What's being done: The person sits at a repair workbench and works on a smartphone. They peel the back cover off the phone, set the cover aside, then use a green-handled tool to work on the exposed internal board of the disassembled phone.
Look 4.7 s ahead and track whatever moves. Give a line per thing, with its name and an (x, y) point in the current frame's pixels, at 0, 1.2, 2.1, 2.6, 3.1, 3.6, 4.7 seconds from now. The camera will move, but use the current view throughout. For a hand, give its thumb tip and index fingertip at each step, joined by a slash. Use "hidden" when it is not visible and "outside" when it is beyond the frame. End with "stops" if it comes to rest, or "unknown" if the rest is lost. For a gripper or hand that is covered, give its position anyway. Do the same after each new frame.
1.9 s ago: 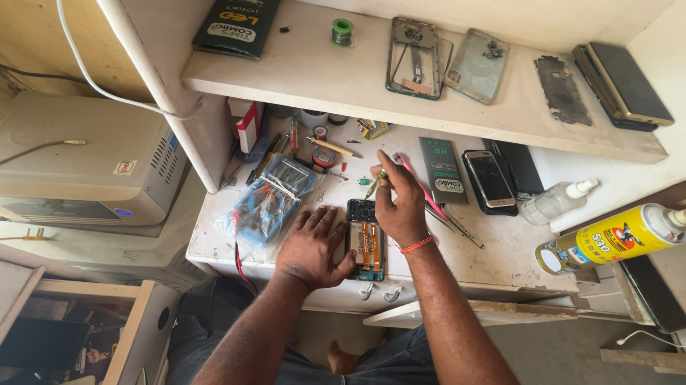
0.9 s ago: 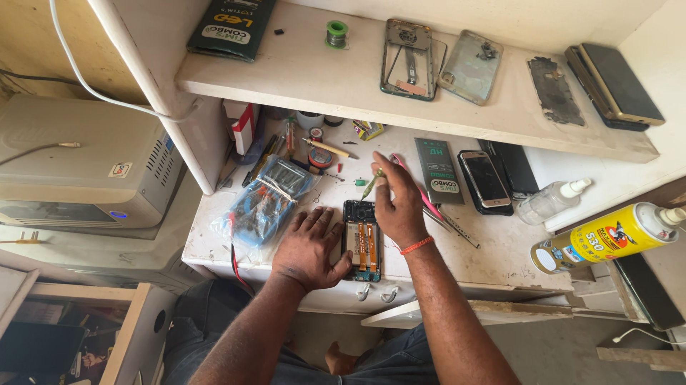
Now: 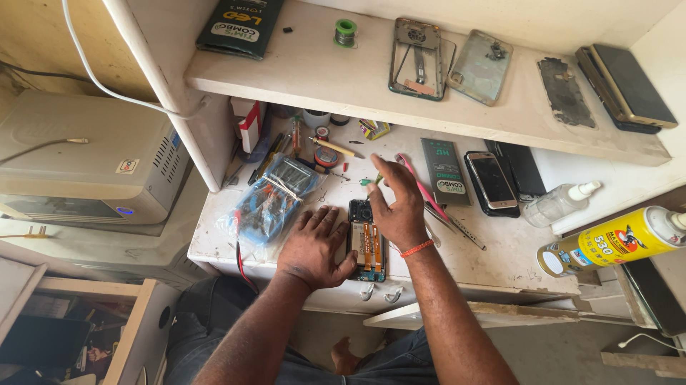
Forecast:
right hand: (374, 186)/(376, 157) (378, 183)/(383, 151) (380, 182)/(383, 151) (372, 181)/(379, 153) (360, 182)/(364, 156) (365, 183)/(366, 152) (375, 184)/(373, 149)

